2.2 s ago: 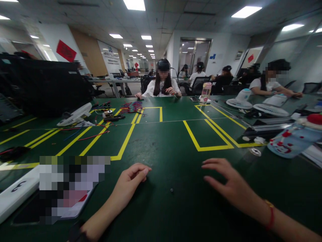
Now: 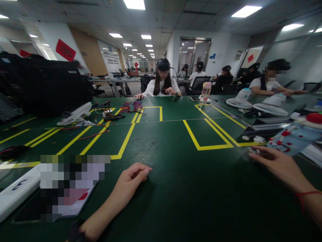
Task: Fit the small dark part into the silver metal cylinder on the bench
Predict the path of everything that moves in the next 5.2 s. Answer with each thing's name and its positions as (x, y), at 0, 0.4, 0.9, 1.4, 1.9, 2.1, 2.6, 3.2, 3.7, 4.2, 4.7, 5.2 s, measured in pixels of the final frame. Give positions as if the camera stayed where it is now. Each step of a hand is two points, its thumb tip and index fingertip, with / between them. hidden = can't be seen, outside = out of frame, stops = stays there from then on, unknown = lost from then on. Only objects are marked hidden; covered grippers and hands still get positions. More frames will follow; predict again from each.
silver metal cylinder: (251, 154) (187, 179) (175, 184) (181, 181) (180, 181) (196, 169) (242, 155) (242, 155) (242, 155) (242, 155) (241, 155) (174, 179)
small dark part: (231, 159) (209, 168) (175, 182) (171, 182) (173, 185) (172, 187) (172, 187) (214, 148) (246, 147) (242, 149) (215, 161) (174, 178)
left hand: (149, 169)/(152, 172) (148, 169)/(152, 171) (170, 181)/(175, 176) (168, 183)/(171, 183) (172, 186)/(175, 183) (156, 174)/(159, 167) (138, 168)/(142, 168) (139, 171)/(142, 171) (139, 171)/(143, 173) stops
right hand: (253, 153)/(253, 149) (195, 184)/(187, 170) (178, 198)/(174, 169) (184, 193)/(179, 179) (182, 194)/(178, 179) (197, 177)/(195, 163) (229, 158)/(241, 141) (218, 152)/(215, 148) (248, 149)/(247, 148) (246, 150)/(244, 149) (243, 155)/(243, 147) (177, 192)/(170, 176)

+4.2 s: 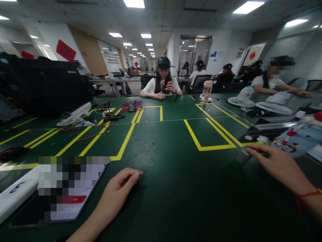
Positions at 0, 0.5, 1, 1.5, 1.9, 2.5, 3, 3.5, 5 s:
silver metal cylinder: (243, 155) (245, 155) (175, 182) (176, 184) (179, 182) (180, 182) (246, 157) stops
small dark part: (246, 149) (217, 162) (175, 181) (177, 182) (179, 181) (174, 189) (174, 189) (171, 190) (248, 150)
left hand: (139, 174)/(143, 176) (139, 174)/(143, 177) (138, 174)/(142, 176) (175, 181)/(180, 181) (178, 181)/(180, 177) (173, 191)/(176, 188) (139, 170)/(144, 172) (142, 173)/(146, 176) (143, 174)/(147, 177)
right hand: (250, 151)/(248, 149) (247, 156)/(246, 148) (178, 196)/(171, 179) (177, 196)/(173, 176) (181, 194)/(176, 179) (183, 194)/(177, 178) (241, 159)/(245, 152) (174, 196)/(170, 188) (251, 152)/(250, 151)

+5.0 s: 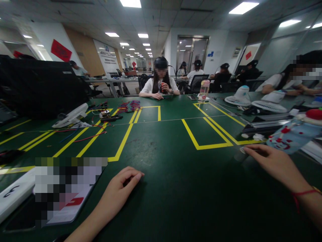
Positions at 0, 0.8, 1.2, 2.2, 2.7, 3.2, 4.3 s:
silver metal cylinder: (241, 154) (241, 154) (241, 154) (177, 183) (181, 181) (221, 160) (248, 155)
small dark part: (244, 148) (245, 148) (245, 149) (177, 181) (174, 186) (174, 188) (252, 146)
left hand: (141, 174)/(145, 177) (141, 175)/(144, 177) (141, 175)/(145, 177) (174, 182)/(180, 178) (173, 187)/(174, 187) (147, 175)/(151, 170) (137, 174)/(140, 173)
right hand: (247, 149)/(246, 149) (249, 149)/(248, 148) (249, 150)/(248, 149) (181, 196)/(177, 169) (185, 193)/(179, 175) (221, 165)/(221, 152) (253, 147)/(253, 145)

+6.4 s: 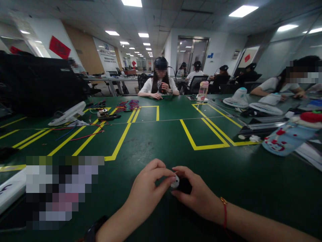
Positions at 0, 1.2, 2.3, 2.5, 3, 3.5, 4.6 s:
silver metal cylinder: (174, 182) (243, 156) (243, 156) (243, 156) (243, 156) (243, 156) (173, 187)
small dark part: (175, 179) (170, 189) (249, 151) (247, 150) (247, 150) (248, 150) (174, 186)
left hand: (173, 177)/(176, 178) (130, 171)/(134, 170) (129, 174)/(133, 173) (129, 175)/(133, 174) (129, 175)/(134, 174) (130, 176)/(133, 175) (159, 186)/(165, 178)
right hand: (177, 195)/(173, 171) (227, 160)/(237, 144) (250, 151)/(251, 151) (249, 151)/(249, 151) (248, 151)/(249, 150) (252, 149)/(251, 150) (175, 202)/(173, 180)

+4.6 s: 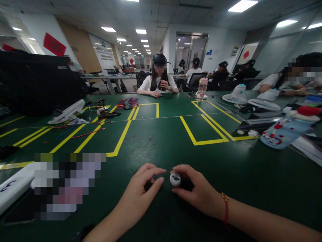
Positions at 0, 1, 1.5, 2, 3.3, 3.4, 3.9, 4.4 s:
silver metal cylinder: (175, 179) (178, 178) (183, 175) (241, 148) (238, 149) (238, 149) (179, 178) (175, 179)
small dark part: (176, 178) (164, 165) (170, 184) (170, 184) hidden hidden hidden (175, 175)
left hand: (162, 178)/(167, 171) (164, 169)/(167, 167) (165, 179)/(169, 173) (132, 163)/(137, 162) (137, 169)/(140, 172) (138, 169)/(140, 172) (138, 168)/(141, 171) (171, 181)/(177, 173)
right hand: (177, 193)/(174, 172) (182, 191)/(176, 174) (187, 185)/(182, 166) (234, 152)/(246, 138) (244, 144)/(240, 140) (241, 147)/(242, 136) (182, 188)/(178, 169) (177, 193)/(174, 170)

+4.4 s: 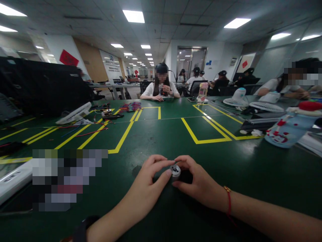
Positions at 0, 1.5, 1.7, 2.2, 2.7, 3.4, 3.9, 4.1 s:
silver metal cylinder: (175, 172) (244, 142) (243, 143) (243, 143) (243, 143) (243, 143) (221, 138) (188, 159)
small dark part: (175, 169) (173, 181) (173, 181) (215, 133) (246, 135) (245, 136) hidden hidden
left hand: (171, 171)/(177, 165) (140, 154)/(145, 156) (141, 153)/(145, 157) (141, 153)/(145, 159) stops
right hand: (177, 187)/(174, 163) (237, 141)/(245, 136) (209, 150)/(210, 134) (219, 137)/(216, 135) (246, 134)/(247, 135) (245, 134)/(249, 136) (224, 138)/(222, 131) (195, 161)/(190, 147)

